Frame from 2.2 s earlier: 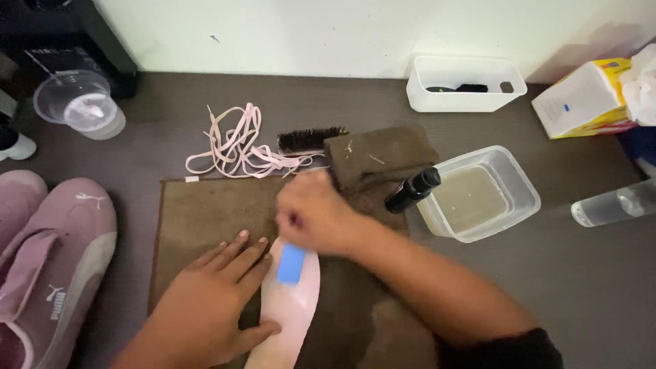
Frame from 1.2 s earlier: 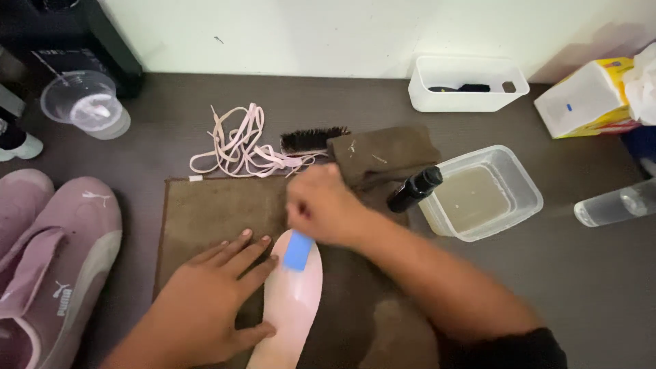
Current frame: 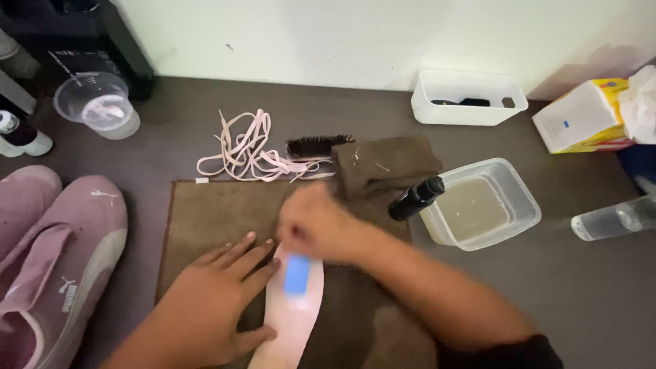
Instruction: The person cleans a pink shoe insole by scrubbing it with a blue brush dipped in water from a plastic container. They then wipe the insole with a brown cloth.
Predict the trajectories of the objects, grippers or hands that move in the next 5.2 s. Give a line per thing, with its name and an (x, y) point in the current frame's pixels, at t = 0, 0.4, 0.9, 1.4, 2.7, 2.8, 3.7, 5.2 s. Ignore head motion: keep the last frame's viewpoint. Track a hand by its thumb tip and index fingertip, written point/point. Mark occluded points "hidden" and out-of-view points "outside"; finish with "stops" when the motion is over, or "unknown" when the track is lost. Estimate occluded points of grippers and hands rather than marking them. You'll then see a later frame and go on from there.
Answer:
blue scrub brush with red handle: (298, 269) (299, 245) (293, 288) (300, 249) (312, 307) (314, 271) (315, 306) (308, 260)
right hand: (285, 232)/(293, 237) (289, 211)/(302, 219) (281, 239)/(295, 246) (291, 221)/(299, 227) (287, 271)/(302, 272) (297, 240)/(310, 244) (292, 267)/(305, 271) (296, 227)/(312, 229)

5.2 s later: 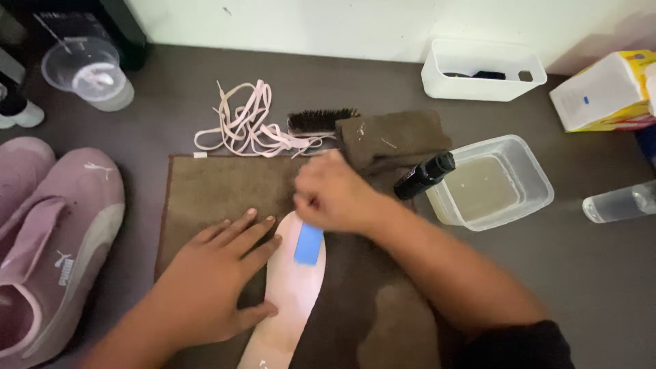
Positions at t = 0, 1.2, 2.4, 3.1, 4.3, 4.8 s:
blue scrub brush with red handle: (310, 239) (296, 270) (303, 235) (298, 229) (280, 256) (284, 227)
left hand: (273, 313)/(280, 241) (273, 314)/(275, 247) (272, 313)/(280, 240) (275, 313)/(265, 214) (271, 319)/(257, 215) (273, 316)/(258, 212)
right hand: (298, 205)/(314, 207) (277, 230)/(295, 232) (298, 202)/(310, 205) (293, 195)/(306, 201) (274, 214)/(286, 222) (284, 194)/(295, 200)

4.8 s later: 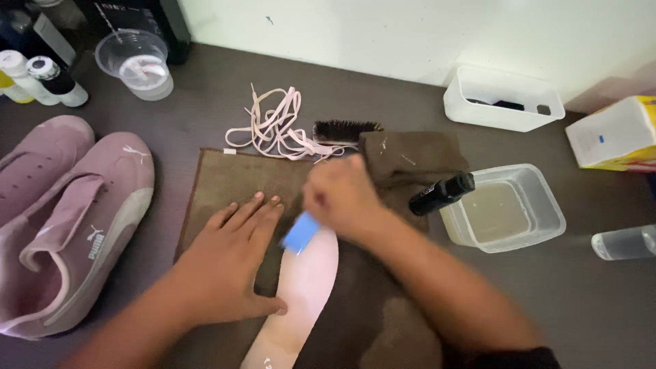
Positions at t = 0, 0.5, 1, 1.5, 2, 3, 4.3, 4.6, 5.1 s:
blue scrub brush with red handle: (303, 229) (290, 267) (309, 218) (285, 276) (309, 215) (306, 222) (301, 263) (301, 284) (321, 239)
right hand: (307, 197)/(318, 203) (291, 219)/(298, 226) (313, 188)/(322, 195) (289, 222)/(295, 230) (310, 189)/(320, 196) (310, 195)/(314, 203) (298, 224)/(309, 230) (292, 231)/(305, 240) (316, 207)/(331, 212)

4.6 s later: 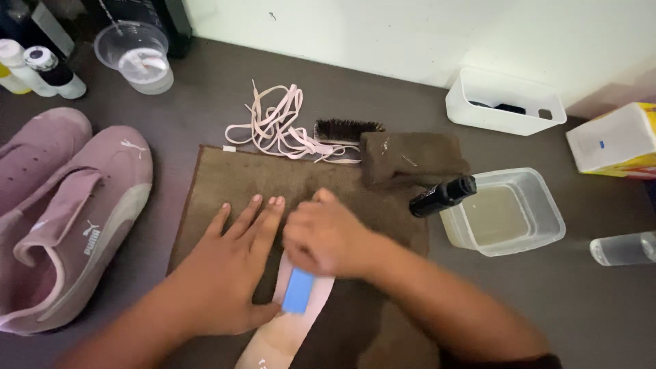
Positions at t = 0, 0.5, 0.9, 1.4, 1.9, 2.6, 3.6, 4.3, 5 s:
blue scrub brush with red handle: (299, 285) (320, 239) (317, 273) (322, 273) (332, 271) (328, 281) (320, 259) (332, 280) (321, 282)
left hand: (280, 308)/(279, 206) (281, 309)/(285, 207) (281, 309)/(285, 207) (282, 311)/(284, 207) (282, 308)/(295, 213) (278, 309)/(302, 235) stops
right hand: (291, 231)/(304, 240) (315, 207)/(330, 212) (305, 235)/(319, 240) (302, 240)/(318, 245) (317, 226)/(331, 233) (314, 230)/(327, 235) (313, 221)/(325, 228) (321, 227)/(332, 236) (316, 230)/(327, 234)

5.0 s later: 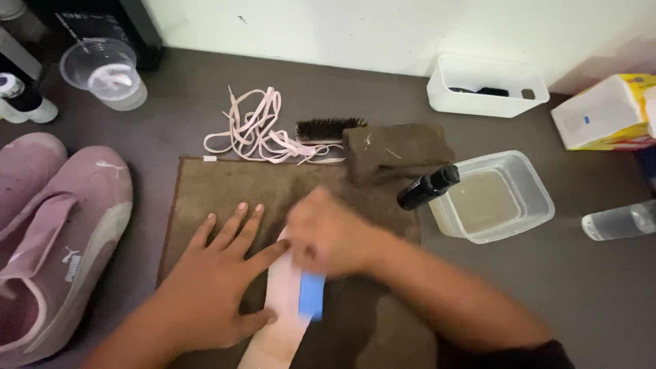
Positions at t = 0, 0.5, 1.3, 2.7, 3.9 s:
blue scrub brush with red handle: (312, 289) (312, 243) (304, 226) (294, 226) (278, 273)
left hand: (273, 319)/(289, 243) (276, 320)/(268, 221) (274, 318)/(280, 232) (273, 319)/(274, 231) (272, 321)/(268, 230)
right hand: (303, 237)/(313, 240) (308, 209)/(318, 215) (302, 191)/(314, 199) (294, 195)/(306, 200) (275, 221)/(287, 227)

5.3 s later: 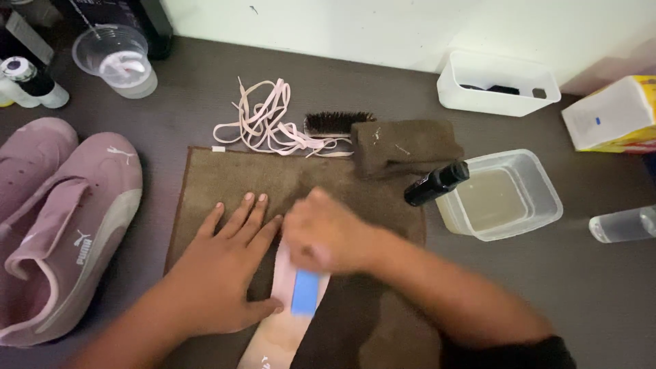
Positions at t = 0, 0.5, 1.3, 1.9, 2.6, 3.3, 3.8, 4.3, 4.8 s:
blue scrub brush with red handle: (305, 286) (318, 241) (321, 314) (315, 270) (310, 187) (312, 210) stops
folded brown cloth: (406, 149) (406, 149) (406, 149) (406, 149) (406, 149) (427, 147) (389, 126) (401, 117) (324, 302)
left hand: (280, 308)/(278, 219) (280, 307)/(278, 219) (279, 307)/(279, 218) (278, 307)/(280, 218) (277, 306)/(276, 222) (275, 307)/(271, 228) (274, 308)/(271, 228) (273, 307)/(269, 229) (287, 317)/(293, 241)
right hand: (293, 240)/(307, 248) (310, 209)/(326, 214) (298, 261)/(317, 262) (303, 228)/(319, 233) (326, 199)/(327, 192) (338, 159)/(372, 140) (399, 113)/(400, 96) (460, 120)/(476, 88) (366, 314)/(339, 297)

